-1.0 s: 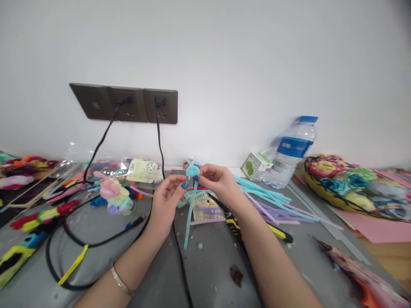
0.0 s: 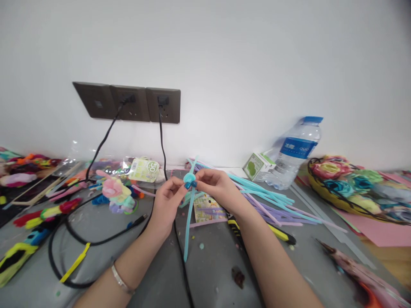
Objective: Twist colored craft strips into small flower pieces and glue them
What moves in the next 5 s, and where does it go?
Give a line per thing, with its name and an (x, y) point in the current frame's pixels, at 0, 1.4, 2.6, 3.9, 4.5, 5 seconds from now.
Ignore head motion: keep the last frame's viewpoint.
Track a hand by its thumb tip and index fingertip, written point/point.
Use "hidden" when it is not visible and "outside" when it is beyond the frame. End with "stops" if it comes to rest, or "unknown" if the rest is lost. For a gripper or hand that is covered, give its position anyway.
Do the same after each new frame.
left hand: (190, 183)/(185, 190) (190, 182)/(185, 188) (179, 178)/(181, 176) (185, 180)/(179, 179) (186, 180)/(180, 182) (189, 181)/(185, 184)
right hand: (189, 184)/(194, 185) (188, 187)/(193, 186) (206, 172)/(201, 181) (189, 181)/(191, 182) (186, 182)/(190, 182) (191, 181)/(195, 183)

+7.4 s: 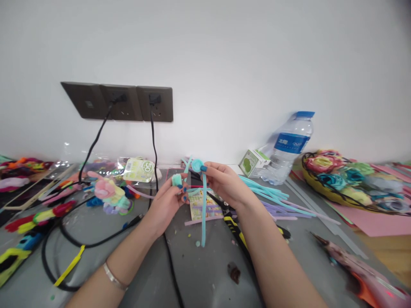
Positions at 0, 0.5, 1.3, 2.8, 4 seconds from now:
light blue coiled pipe cleaner with long tail: (197, 166) (196, 167) (186, 180) (184, 184) (186, 186)
small mint green pipe cleaner piece: (177, 181) (175, 180) (165, 186) (167, 194) (169, 196)
left hand: (186, 187)/(187, 177) (187, 182)/(184, 182) (183, 182)/(181, 185) (183, 190)/(183, 181) (184, 190)/(184, 183)
right hand: (200, 168)/(205, 176) (199, 169)/(204, 177) (189, 181)/(193, 185) (191, 184)/(192, 187) (190, 189)/(191, 189)

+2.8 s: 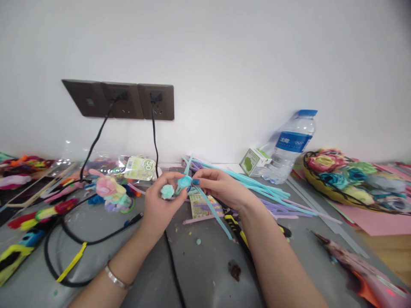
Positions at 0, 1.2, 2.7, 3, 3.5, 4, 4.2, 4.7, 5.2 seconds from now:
light blue coiled pipe cleaner with long tail: (185, 182) (187, 184) (187, 183) (186, 181) (187, 177) (177, 172) (176, 172) (192, 159) (216, 212)
small mint green pipe cleaner piece: (168, 192) (170, 194) (170, 195) (168, 194) (163, 187) (154, 182) (155, 182) (163, 177) (199, 200)
left hand: (184, 188)/(184, 179) (185, 188)/(185, 181) (185, 188)/(187, 179) (183, 185)/(185, 173) (180, 180)/(179, 181) (173, 175)/(171, 176) (176, 175)/(171, 178) (175, 178)/(171, 172) (205, 206)/(211, 194)
right hand: (192, 182)/(193, 185) (190, 187)/(192, 188) (190, 185)/(194, 188) (191, 183)/(194, 185) (192, 181)/(194, 182) (205, 173)/(204, 173) (204, 170)/(205, 176) (200, 180)/(205, 190) (259, 204)/(249, 198)

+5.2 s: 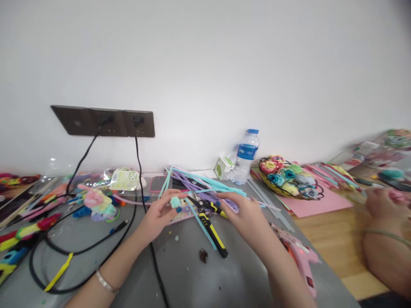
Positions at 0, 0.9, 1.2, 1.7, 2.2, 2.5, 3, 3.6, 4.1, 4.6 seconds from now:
small mint green pipe cleaner piece: (175, 203) (182, 207) (175, 209) (171, 209) (177, 212) (176, 212) (175, 212) stops
pink hot glue gun: (301, 255) (313, 268) (286, 245) (219, 238) (211, 243) (212, 244) (214, 242) (209, 245) (214, 243) (211, 245)
left hand: (180, 207)/(185, 198) (184, 211)/(189, 204) (176, 220)/(173, 207) (166, 214)/(171, 207) stops
right hand: (221, 202)/(215, 198) (313, 263)/(308, 277) (279, 255)/(268, 250) (218, 257)/(201, 251) (208, 261)/(197, 261) (209, 261)/(199, 267) (209, 259)/(209, 281) (204, 264)/(206, 279) stops

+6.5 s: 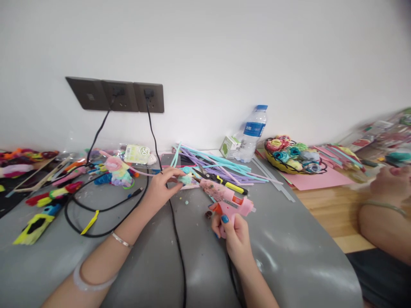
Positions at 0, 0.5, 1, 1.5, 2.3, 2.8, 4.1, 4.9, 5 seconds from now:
light blue coiled pipe cleaner with long tail: (187, 170) (187, 170) (187, 170) (187, 170) (194, 164) (192, 168) (184, 173) (184, 173) (185, 178)
small mint green pipe cleaner piece: (186, 180) (182, 174) (171, 164) (171, 164) (175, 169) (183, 178) (178, 174) (175, 175) (176, 179)
pink hot glue gun: (227, 200) (291, 210) (285, 211) stops
left hand: (180, 182)/(186, 177) (180, 179)/(180, 172) (172, 170)/(171, 164) (172, 171)/(172, 165) (175, 175)/(175, 168) (187, 184)/(188, 177) (176, 178)/(178, 172) (176, 176)/(180, 172) (177, 178)/(179, 176)
right hand: (223, 214)/(208, 214) (297, 205)/(274, 213) (280, 208)/(293, 238) (206, 171)/(203, 175) (196, 162)/(203, 169) (193, 168)/(196, 172) (185, 173)/(190, 181) (194, 183)/(197, 179) (200, 189)/(201, 183)

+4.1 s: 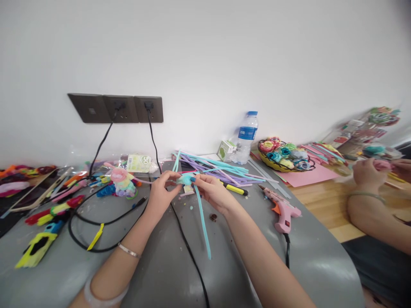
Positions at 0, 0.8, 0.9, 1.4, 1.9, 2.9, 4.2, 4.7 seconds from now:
light blue coiled pipe cleaner with long tail: (189, 179) (188, 179) (189, 184) (197, 209) (199, 211) stops
small mint green pipe cleaner piece: (182, 181) (180, 182) (181, 185) (191, 199) (197, 201) (197, 203) stops
left hand: (180, 184)/(181, 178) (180, 182)/(184, 179) (182, 185)/(183, 183) (196, 201)/(192, 202) (202, 204)/(198, 203) (198, 207)/(202, 198) (197, 206)/(201, 205) (198, 206)/(201, 205)
right hand: (190, 178)/(195, 186) (199, 188)/(200, 184) (204, 193)/(204, 188) (224, 208)/(219, 214) (221, 211)/(220, 220) (226, 209)/(223, 219) (232, 212)/(232, 221) (240, 211)/(235, 211)

